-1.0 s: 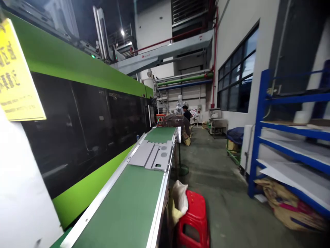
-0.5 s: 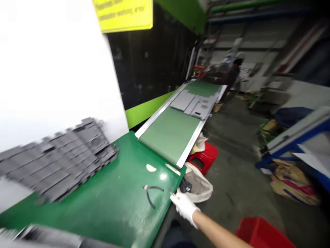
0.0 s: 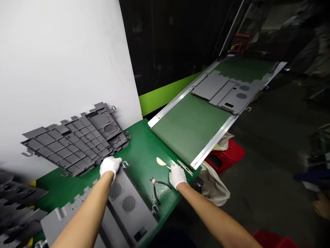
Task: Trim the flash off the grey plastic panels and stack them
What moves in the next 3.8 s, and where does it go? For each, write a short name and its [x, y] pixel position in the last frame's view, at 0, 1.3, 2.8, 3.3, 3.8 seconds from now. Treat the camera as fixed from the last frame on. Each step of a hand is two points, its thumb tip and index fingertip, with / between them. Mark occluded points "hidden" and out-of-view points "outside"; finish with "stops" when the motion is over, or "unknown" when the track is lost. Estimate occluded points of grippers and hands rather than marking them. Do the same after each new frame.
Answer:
grey plastic panel: [109, 219] [117, 227] [116, 222] [116, 221] hidden
red and black cutting pliers: [158, 187] [172, 202] [170, 200] [170, 205] [171, 203]
slim metal trimming knife: [170, 168] [177, 166] stops
left hand: [119, 160]/[117, 165] [168, 188]/[162, 193] [172, 190]/[166, 192] [169, 194]/[164, 198] unknown
right hand: [169, 175]/[170, 172] [181, 214]/[178, 212] [177, 207]/[176, 207] [174, 212]/[175, 212] [178, 209]/[178, 209]

